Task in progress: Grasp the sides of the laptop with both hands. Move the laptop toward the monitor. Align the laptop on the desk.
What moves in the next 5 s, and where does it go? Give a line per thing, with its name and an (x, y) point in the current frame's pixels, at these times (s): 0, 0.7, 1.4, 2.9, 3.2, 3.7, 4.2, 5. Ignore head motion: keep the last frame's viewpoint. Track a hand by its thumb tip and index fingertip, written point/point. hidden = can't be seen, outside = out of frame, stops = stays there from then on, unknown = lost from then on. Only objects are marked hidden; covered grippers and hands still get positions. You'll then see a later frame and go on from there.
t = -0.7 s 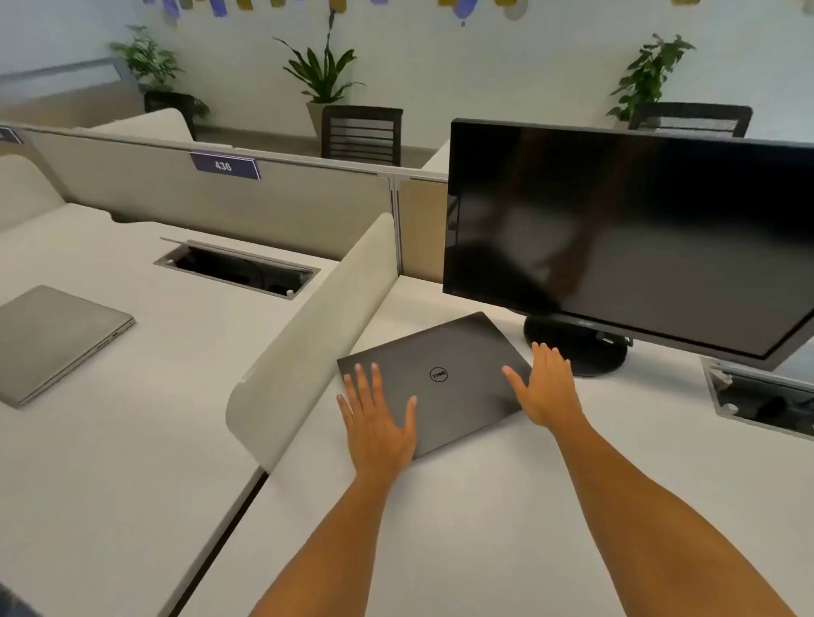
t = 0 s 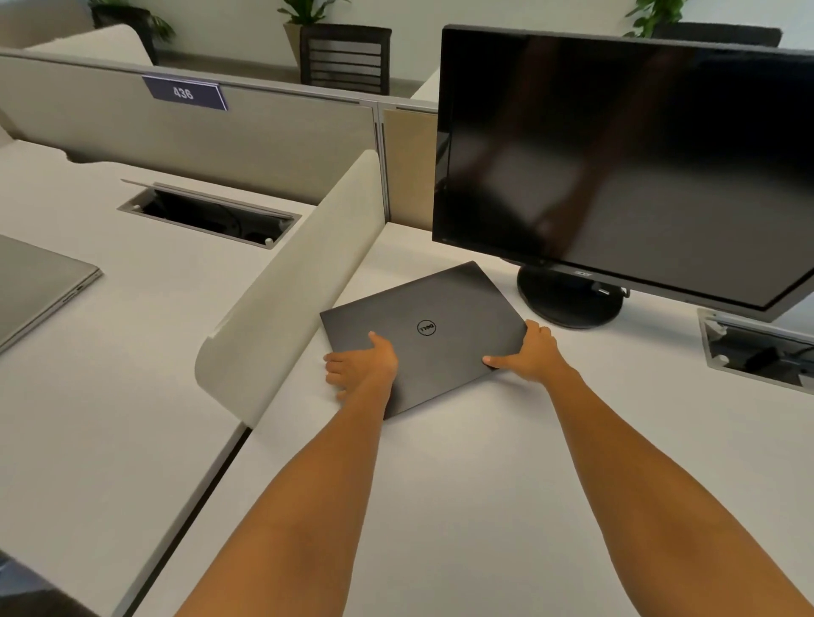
dark gray Dell laptop: (427, 332) (437, 367) (508, 469) (531, 536) (530, 534) (527, 550) (527, 574) (527, 594)
left hand: (367, 335)/(324, 361) (359, 345)/(336, 376) (437, 444)/(404, 445) (433, 507)/(403, 453) (430, 504)/(406, 448) (427, 510)/(407, 453) (423, 533)/(402, 474) (422, 545)/(402, 484)
right hand: (485, 360)/(526, 326) (513, 355)/(527, 379) (618, 496)/(645, 552) (626, 530)/(663, 494) (631, 536)/(670, 497) (637, 563)/(677, 525) (642, 587)/(676, 544) (645, 609)/(674, 565)

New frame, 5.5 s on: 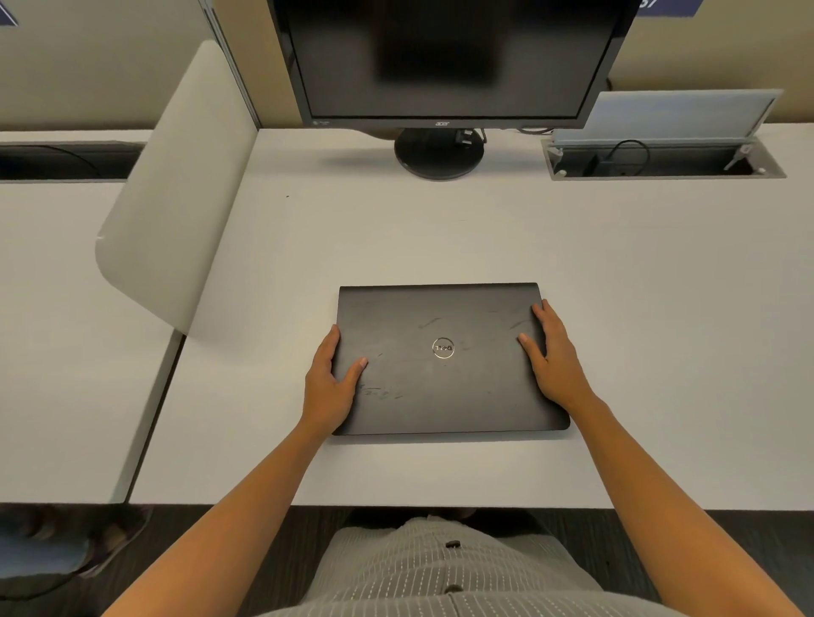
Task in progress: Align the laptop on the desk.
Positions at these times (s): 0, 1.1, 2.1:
left hand: (361, 360)/(334, 327) (360, 359)/(335, 326) (397, 317)/(374, 278)
right hand: (523, 336)/(535, 304) (523, 336)/(537, 307) (497, 312)/(524, 282)

